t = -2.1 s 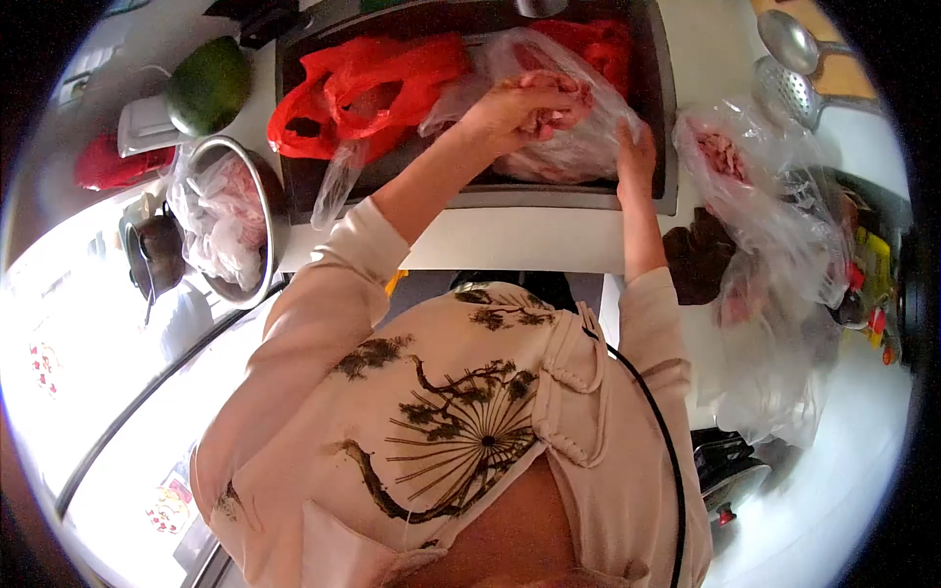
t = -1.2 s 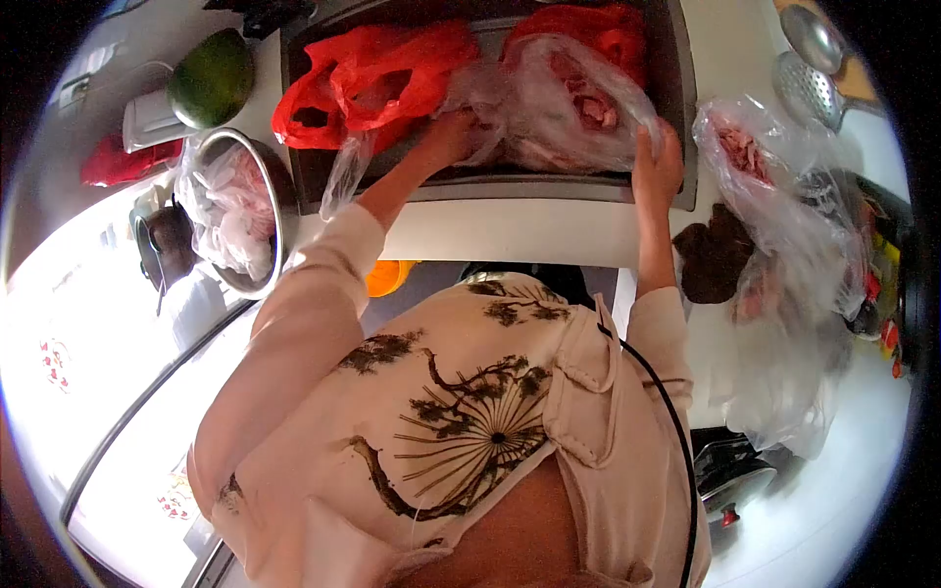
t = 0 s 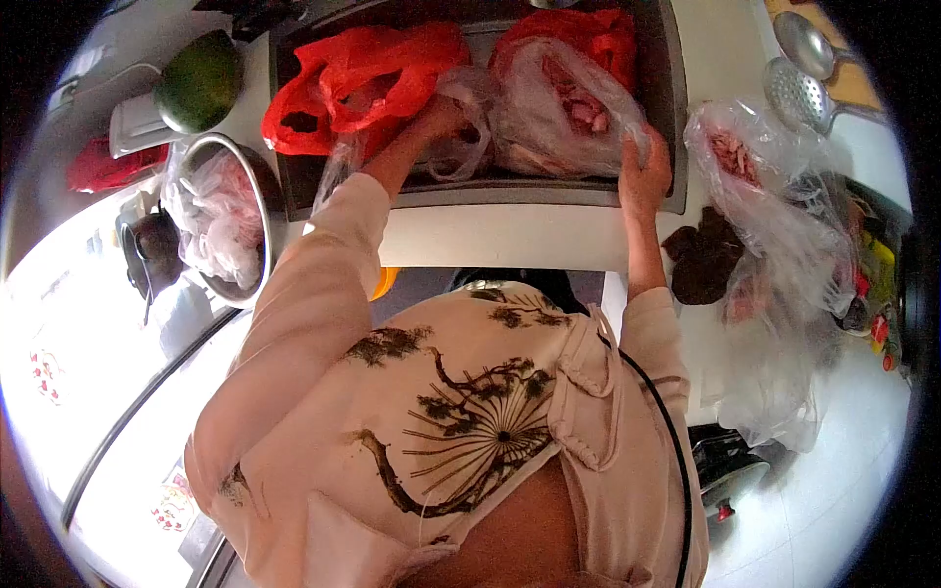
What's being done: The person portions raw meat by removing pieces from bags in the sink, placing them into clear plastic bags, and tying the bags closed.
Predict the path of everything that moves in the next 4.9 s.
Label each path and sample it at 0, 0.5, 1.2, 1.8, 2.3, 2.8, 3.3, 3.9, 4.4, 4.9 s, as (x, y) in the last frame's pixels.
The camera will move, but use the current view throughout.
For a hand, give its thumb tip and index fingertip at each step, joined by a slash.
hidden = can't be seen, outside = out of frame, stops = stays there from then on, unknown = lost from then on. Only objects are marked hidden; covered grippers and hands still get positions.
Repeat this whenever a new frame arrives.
clear plastic bag of meat: (570, 103) (571, 108) (589, 113) stops
handful of raw meat pieces: hidden (430, 133) (580, 118) hidden hidden hidden hidden hidden hidden hidden
left hand: (465, 123)/(462, 112) (446, 130)/(445, 122) (577, 108)/(579, 98) (463, 131)/(462, 124) (550, 130)/(556, 118) (562, 107)/(569, 107) (466, 138)/(466, 129) (481, 122)/(485, 113) stops
right hand: (628, 137)/(642, 126) (628, 138)/(643, 127) (658, 141)/(658, 132) (656, 138)/(656, 130) stops

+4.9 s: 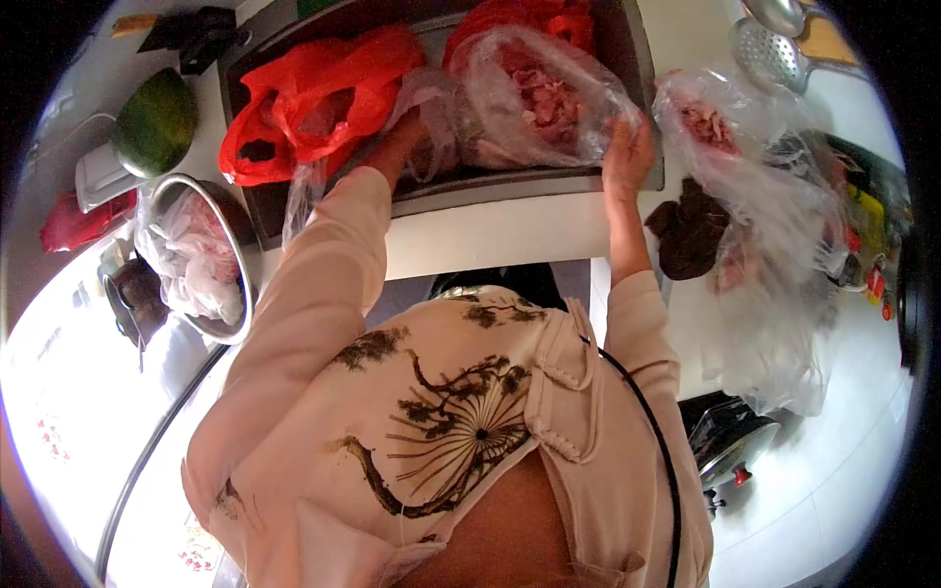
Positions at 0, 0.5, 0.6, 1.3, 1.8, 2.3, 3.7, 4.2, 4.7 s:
clear plastic bag of meat: (547, 97) (543, 97) (544, 99) (549, 98) (548, 98) (550, 118) hidden hidden outside
white handled plastic bag of meat: (434, 121) (434, 121) (434, 121) (434, 121) (435, 134) (376, 305) hidden hidden (306, 569)
left hand: (441, 119)/(441, 107) (424, 118)/(423, 111) (414, 116)/(417, 115) (529, 92)/(517, 59) (474, 56)/(465, 50) (526, 67)/(522, 29) unknown
right hand: (619, 116)/(623, 108) (618, 116)/(622, 106) (619, 116)/(621, 105) (629, 118)/(627, 108) (620, 122)/(638, 104) (613, 55)/(604, 48) unknown

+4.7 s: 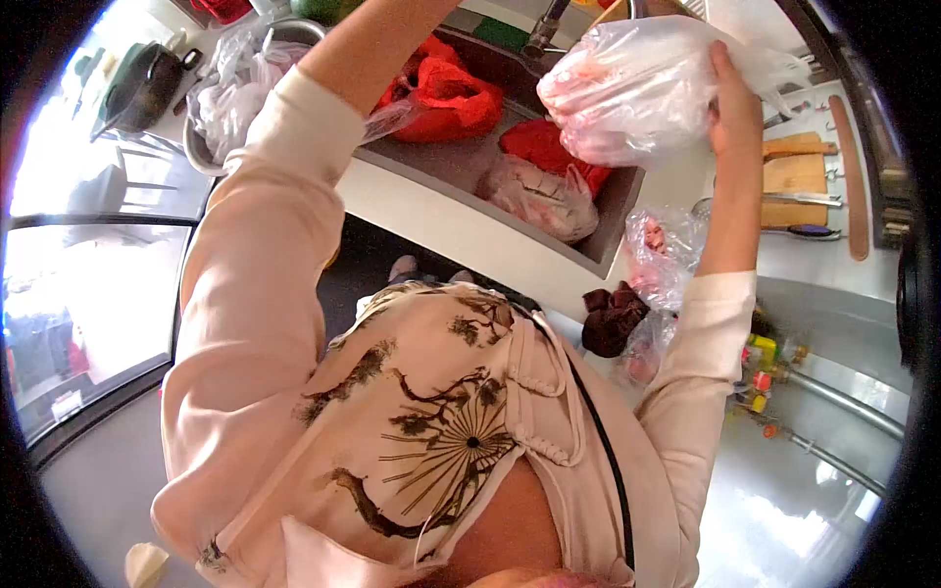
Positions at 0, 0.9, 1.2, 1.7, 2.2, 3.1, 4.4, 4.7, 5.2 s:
clear plastic bag of meat: (691, 103) (554, 65) (536, 85) (492, 99) (469, 42) (455, 88) (511, 78) (518, 67) (511, 71)
white handled plastic bag of meat: (617, 91) (433, 7) (429, 36) (429, 95) (411, 29) (397, 91) (473, 120) (473, 90) (447, 32)
clear plastic bag of sliced meat: (659, 250) (659, 250) (659, 250) (659, 250) (659, 250) (666, 238) (661, 253) (658, 259) (706, 281)
left hand: (636, 4)/outside outside (446, 30)/(457, 10) (491, 80)/(511, 66) (439, 1)/(463, 2) (451, 72)/(458, 64) (474, 43)/(506, 53) (491, 16)/(526, 31) outside/(553, 19)
right hand: (713, 43)/(709, 54) outside outside outside (621, 205)/(628, 198) (666, 226)/(683, 247) (700, 272)/(700, 262) (695, 278)/(693, 284) (600, 239)/(684, 217)

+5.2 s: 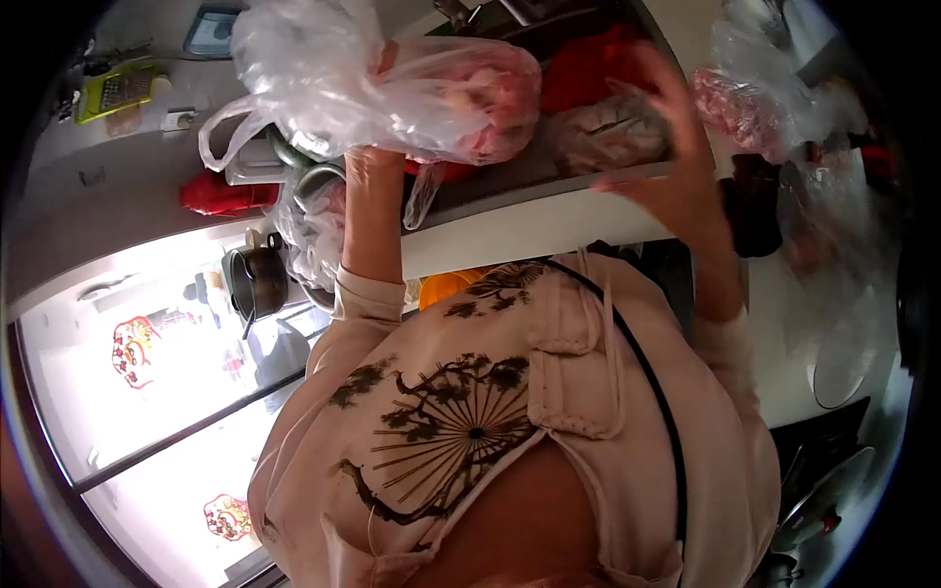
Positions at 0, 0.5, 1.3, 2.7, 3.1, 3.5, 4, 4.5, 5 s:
clear plastic bag of meat: (426, 91) (546, 89) (662, 86) (548, 60) (546, 51) stops
white handled plastic bag of meat: (353, 125) (469, 106) (416, 94) (443, 132) (546, 117) (619, 106) (604, 112) (606, 141) (639, 140)
left hand: (344, 61)/(378, 41) outside outside (474, 124)/(473, 115) (558, 114)/(548, 98) (619, 141)/(609, 93) (621, 94)/(602, 53) (610, 124)/(623, 94) (745, 60)/(768, 52)
right hand: (604, 171)/(659, 60) (518, 41)/(505, 36) (694, 50)/(677, 40) (589, 75)/(593, 66) (550, 121)/(559, 80) (664, 69)/(618, 59) (616, 122)/(608, 100) (645, 127)/(646, 133) (696, 146)/(678, 148)

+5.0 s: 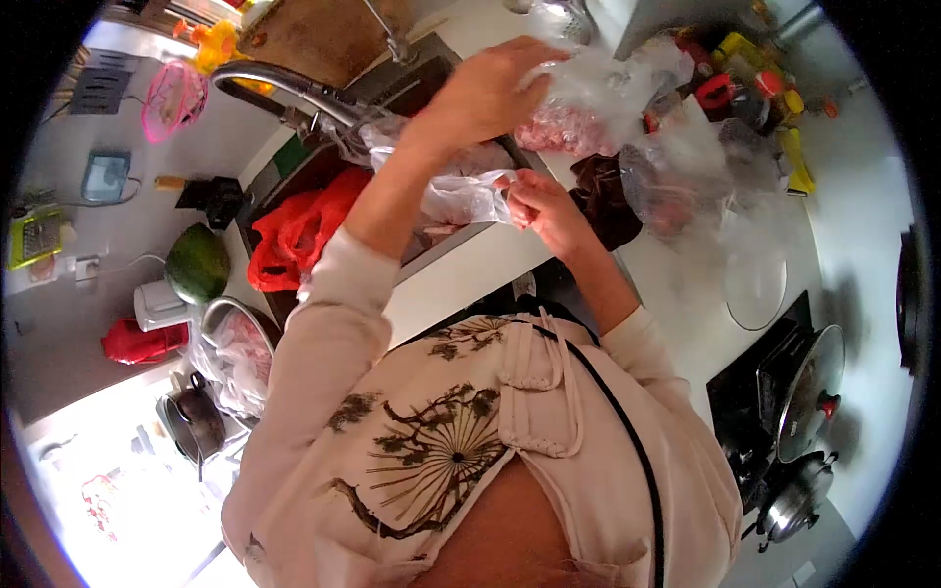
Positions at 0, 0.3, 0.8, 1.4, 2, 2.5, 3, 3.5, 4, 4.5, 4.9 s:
white handled plastic bag of meat: (463, 198) (470, 205) (499, 206) (489, 203) (463, 192) (424, 201) (409, 215) (430, 200) (375, 195) (460, 196) (456, 191)
fatty piece of raw meat: hidden hidden hidden (560, 110) (524, 54) (396, 121) (430, 164) hidden hidden hidden hidden
left hand: (533, 84)/(554, 63) (556, 154)/(563, 153) (574, 126)/(574, 116) (579, 94)/(580, 84) (544, 23)/(552, 25) (397, 76)/(407, 75) (424, 137)/(429, 132) (450, 127)/(457, 120) (556, 110)/(558, 104) (563, 63)/(564, 63) (566, 44)/(571, 44)
right hand: (515, 182)/(501, 190) (511, 200)/(500, 209) (514, 198)/(503, 210) (516, 190)/(505, 201) (512, 174)/(499, 164) (481, 171)/(468, 146) (452, 188)/(437, 157) (477, 186)/(465, 153) (491, 216)/(478, 182) (494, 198)/(481, 164) (502, 159)/(478, 149)

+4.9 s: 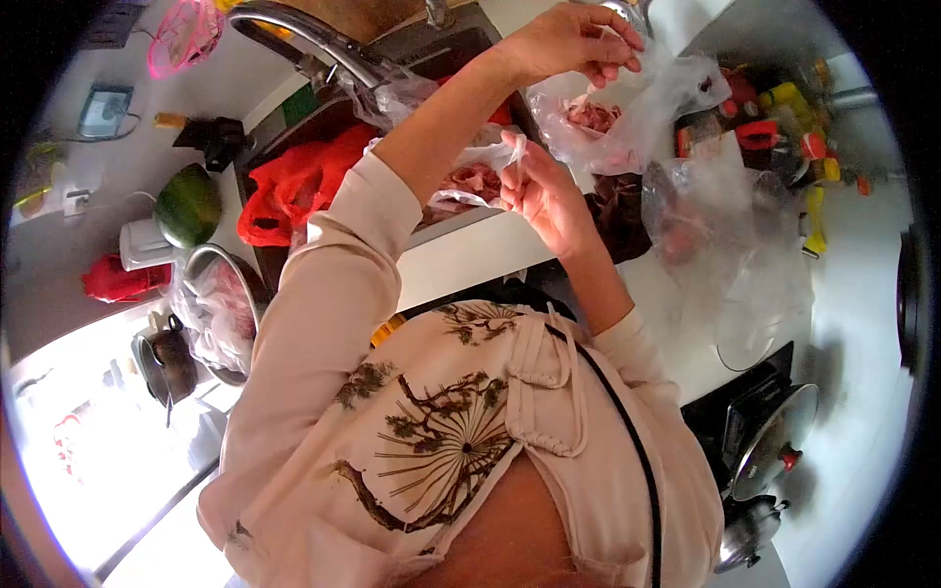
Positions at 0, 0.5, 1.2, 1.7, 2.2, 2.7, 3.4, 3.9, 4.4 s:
white handled plastic bag of meat: (473, 179) (471, 172) (479, 167) (466, 158) (425, 199) (411, 192) (442, 152) (435, 166) (467, 179)
strip of raw meat: (595, 73) (619, 76) (600, 61) hidden hidden hidden hidden hidden hidden
left hand: (627, 52)/(631, 53) (662, 43)/(663, 47) (650, 45)/(657, 55) (483, 148)/(486, 142) (353, 190)/(350, 170) (463, 144)/(457, 125) (374, 202)/(390, 206) (382, 214)/(384, 205) (401, 131)/(348, 128)
right hand: (530, 157)/(505, 138) (566, 132)/(510, 133) (583, 113)/(569, 123) (603, 117)/(527, 116) (538, 124)/(510, 146) (348, 198)/(374, 187) (438, 141)/(411, 155) (436, 194)/(420, 179) (486, 162)/(469, 188)

